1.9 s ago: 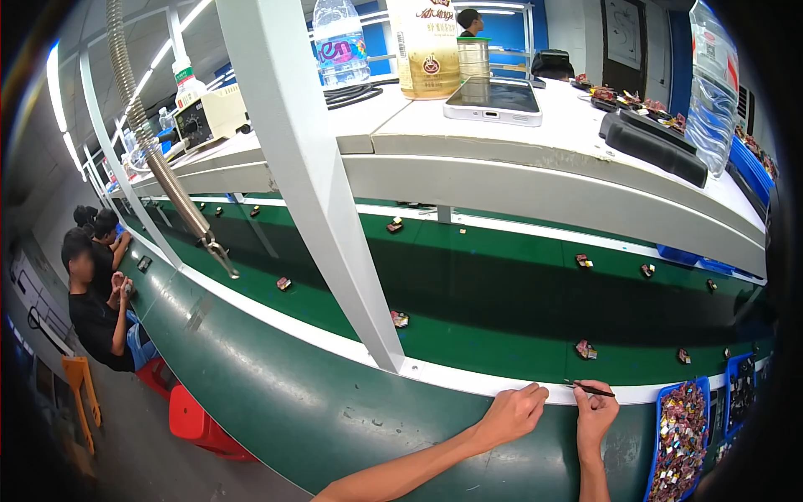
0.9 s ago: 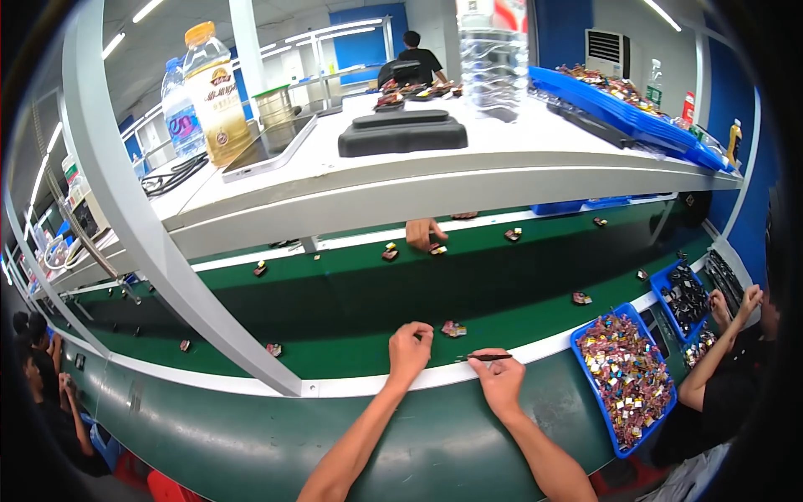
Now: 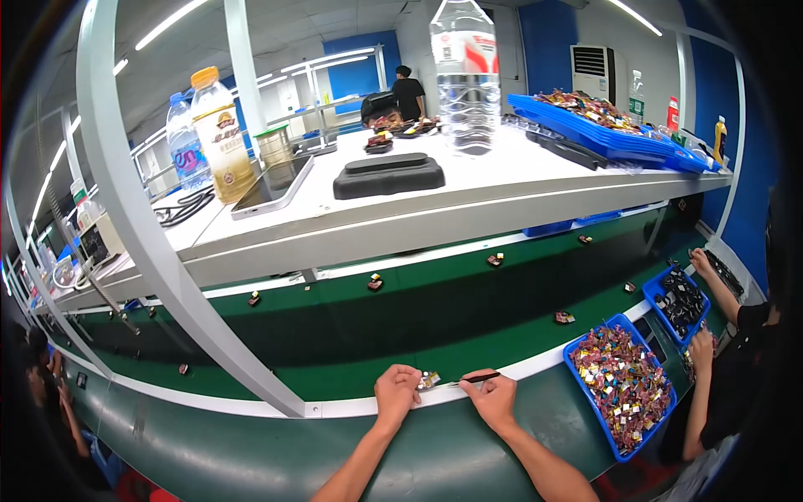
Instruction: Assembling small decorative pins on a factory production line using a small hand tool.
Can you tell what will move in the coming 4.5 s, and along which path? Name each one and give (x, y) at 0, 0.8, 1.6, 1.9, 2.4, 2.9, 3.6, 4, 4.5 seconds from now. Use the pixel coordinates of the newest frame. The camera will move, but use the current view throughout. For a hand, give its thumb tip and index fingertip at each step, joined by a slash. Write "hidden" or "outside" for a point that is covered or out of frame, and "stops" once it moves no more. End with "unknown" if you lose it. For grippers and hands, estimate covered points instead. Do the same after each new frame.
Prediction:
black tweezers: (477, 378) (486, 384) (480, 387) (479, 386) (483, 388) (480, 394) (478, 395) (476, 394) (468, 405)
left hand: (419, 372)/(418, 375) (433, 387)/(436, 385) (439, 391)/(440, 386) (440, 391)/(440, 385) (438, 387)/(442, 387) (438, 387)/(442, 387) (439, 388)/(443, 389) (436, 386)/(441, 387) (442, 390)/(444, 387)
right hand: (464, 382)/(473, 387) (468, 388)/(474, 383) (460, 394)/(465, 390) (462, 395)/(465, 390) (461, 397)/(466, 391) (459, 398)/(462, 395) (459, 400)/(462, 398) (457, 400)/(462, 394) (452, 403)/(456, 401)

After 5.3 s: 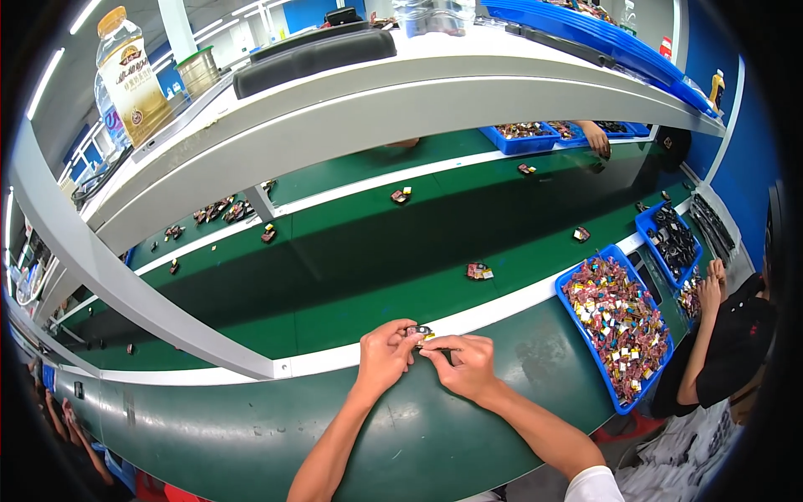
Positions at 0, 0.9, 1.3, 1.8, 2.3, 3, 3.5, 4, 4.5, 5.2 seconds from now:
black tweezers: (442, 350) (436, 354) (436, 358) (447, 344) (458, 333) (457, 326) (467, 319) (467, 324) (470, 320) (473, 319)
small black wired component: (422, 335) (418, 339) (419, 340) (419, 334) (412, 332) (391, 271) (334, 302) stops
small black wired component: (478, 271) (478, 271) (478, 271) (478, 271) (478, 271) (478, 271) (441, 294) (405, 307) stops
left hand: (417, 334)/(415, 329) (408, 331)/(412, 331) (406, 330)/(409, 330) (407, 327)/(407, 324) (403, 330)/(402, 325) (387, 275)/(386, 271) (407, 297)/(403, 296) (421, 319)/(422, 317) stops
right hand: (428, 348)/(430, 346) (421, 354)/(427, 349) (420, 355)/(425, 351) (433, 345)/(438, 338) (442, 334)/(447, 329) (440, 330)/(467, 351) (450, 322)/(456, 320) (450, 330)/(457, 326) (453, 327)/(457, 322) (457, 325)/(460, 323)

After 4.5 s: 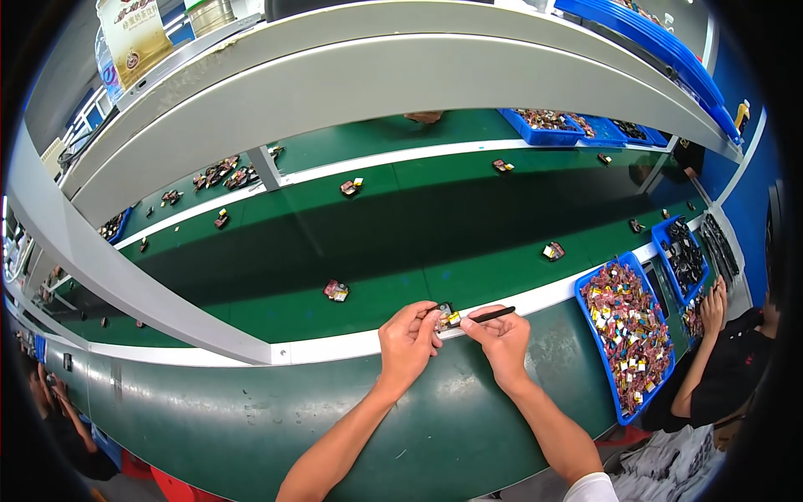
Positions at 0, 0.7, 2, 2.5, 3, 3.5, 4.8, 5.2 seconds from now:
black tweezers: (486, 316) (489, 316) (488, 316) (486, 316) (493, 320) (486, 326) (483, 327) (480, 333)

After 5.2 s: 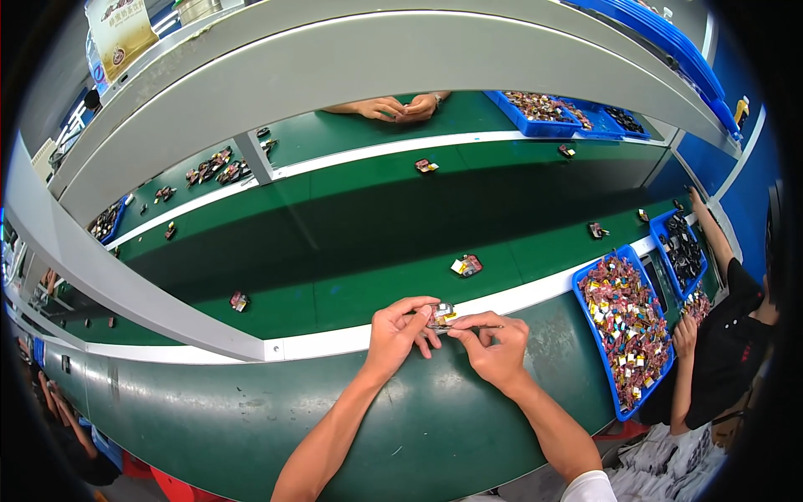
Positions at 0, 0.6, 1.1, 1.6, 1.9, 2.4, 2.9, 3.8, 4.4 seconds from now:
black tweezers: (477, 328) (472, 334) (468, 336) (476, 313) (489, 306) (491, 302) (481, 314) stops
small black wired component: (442, 316) (439, 311) (437, 313) (362, 244) (321, 275) stops
small black wired component: (467, 266) (467, 266) (467, 266) (467, 266) (460, 277) (426, 301) (437, 323) (428, 321) (431, 323)
left hand: (430, 309)/(438, 302) (437, 311)/(437, 302) (429, 306)/(429, 300) (383, 254)/(379, 245) (431, 276)/(443, 271) (398, 286)/(391, 284) (421, 308)/(424, 304) (429, 315)/(431, 307) (428, 314)/(434, 305)
right hand: (455, 328)/(460, 324) (456, 329)/(456, 330) (456, 329)/(457, 329) (465, 312)/(471, 307) (473, 304)/(479, 297) (474, 301)/(480, 300) (457, 322)/(463, 318) stops

